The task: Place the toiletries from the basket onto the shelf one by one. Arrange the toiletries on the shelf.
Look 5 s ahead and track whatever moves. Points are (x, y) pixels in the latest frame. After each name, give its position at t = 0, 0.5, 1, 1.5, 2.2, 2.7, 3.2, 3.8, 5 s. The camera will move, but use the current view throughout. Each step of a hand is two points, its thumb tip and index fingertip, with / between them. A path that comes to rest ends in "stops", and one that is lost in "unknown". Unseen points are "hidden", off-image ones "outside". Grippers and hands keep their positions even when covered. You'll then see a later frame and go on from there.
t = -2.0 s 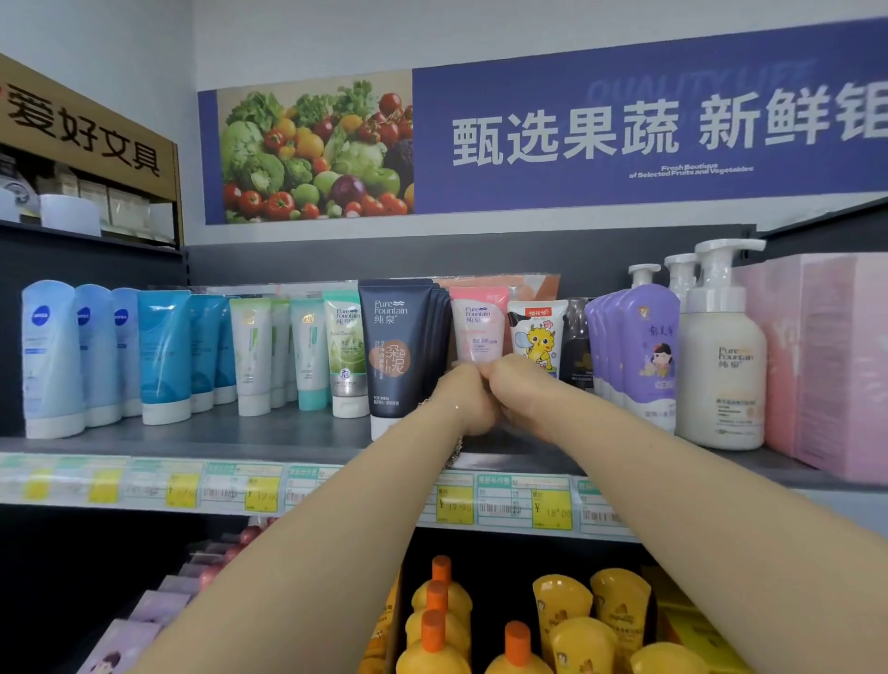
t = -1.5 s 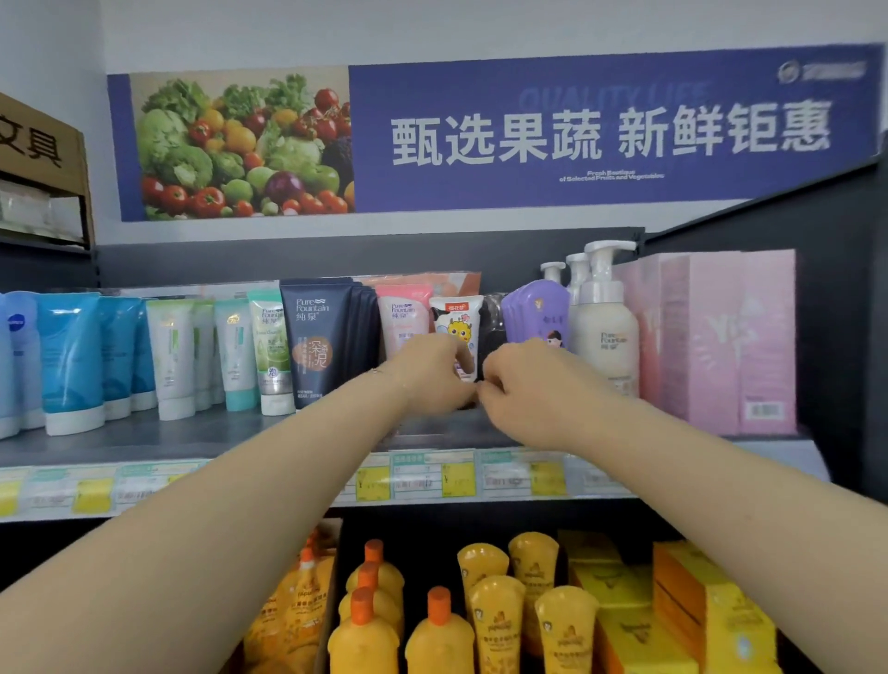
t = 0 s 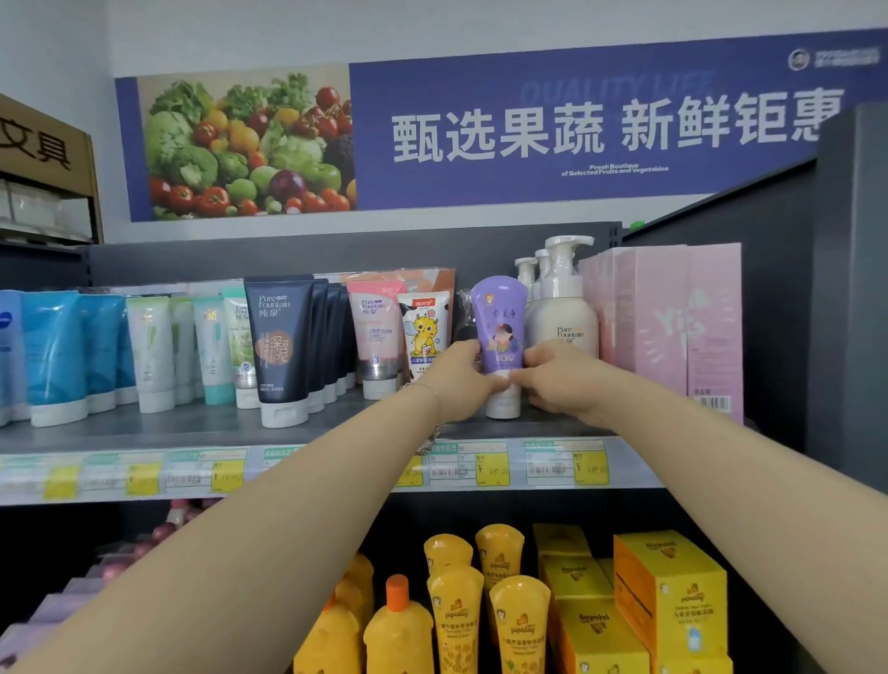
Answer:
left hand: (508, 378)/(503, 361) (509, 392)/(487, 365) (404, 378)/(400, 372) (413, 392)/(419, 372) (398, 375)/(401, 353) (319, 391)/(313, 369) (98, 549)/(118, 502) outside outside
right hand: (502, 372)/(497, 378) (521, 391)/(530, 398) (452, 362)/(453, 371) (423, 370)/(425, 360) (421, 376)/(419, 365) (301, 388)/(313, 375) (87, 541)/(139, 492) outside outside

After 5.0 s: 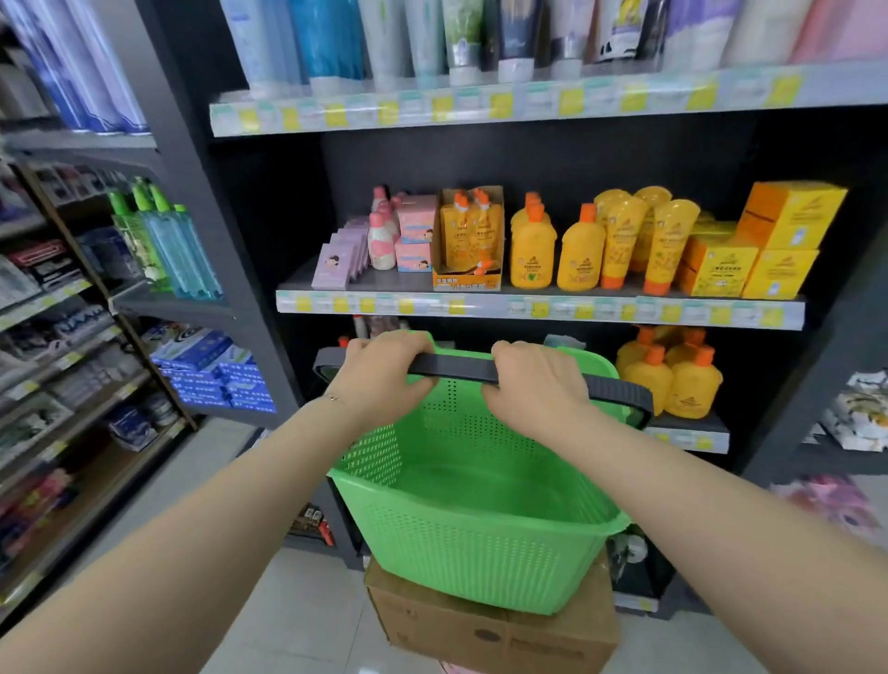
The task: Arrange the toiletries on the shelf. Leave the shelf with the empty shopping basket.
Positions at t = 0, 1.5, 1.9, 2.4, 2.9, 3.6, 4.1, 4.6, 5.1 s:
green shopping basket: (479, 479) (170, 574) outside outside outside hidden hidden hidden hidden
left hand: (434, 368)/(431, 364) outside outside unknown
right hand: (488, 374)/(499, 370) (84, 424)/(112, 419) outside outside outside unknown

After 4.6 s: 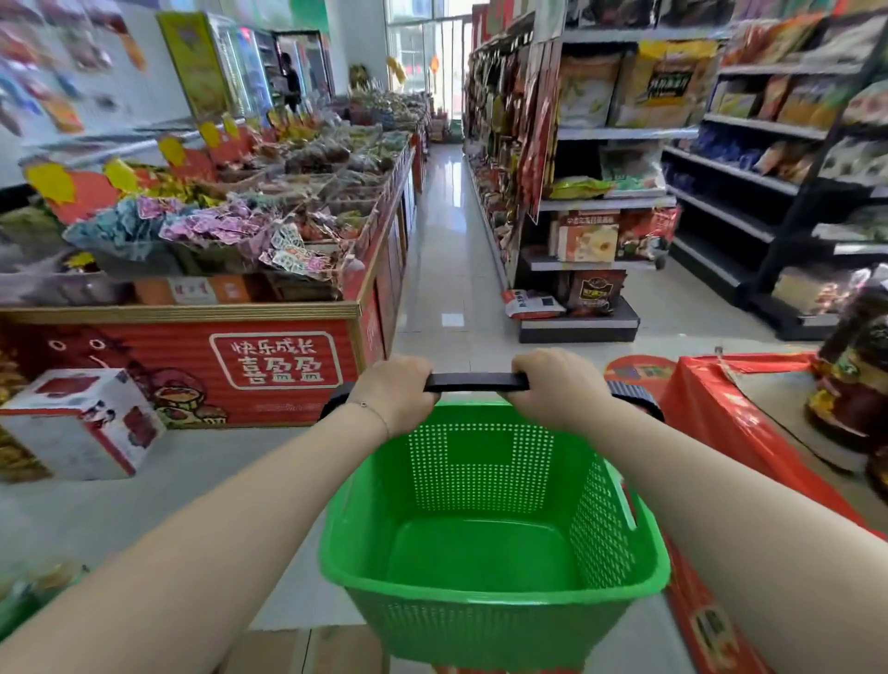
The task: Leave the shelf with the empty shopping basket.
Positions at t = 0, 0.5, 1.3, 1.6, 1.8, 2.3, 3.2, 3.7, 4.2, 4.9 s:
green shopping basket: (491, 528) (469, 346) (482, 239) (469, 218) (462, 206) (455, 187) (443, 183) (453, 195) (455, 218) (452, 240)
left hand: (438, 384)/(425, 389) (431, 267)/(422, 269) (448, 202)/(444, 203) (441, 189)/(435, 190) (438, 179)/(432, 179) (433, 166)/(430, 164) (435, 178)/(431, 175) (444, 193)/(442, 192) (446, 218)/(444, 219) (442, 242)/(443, 242)
right hand: (501, 382)/(522, 386) (472, 264)/(486, 265) (475, 194)/(483, 195) (465, 180)/(471, 180) (460, 172)/(466, 172) (454, 161)/(458, 160) (449, 176)/(452, 174) (460, 192)/(462, 190) (463, 216)/(463, 217) (460, 238)/(460, 238)

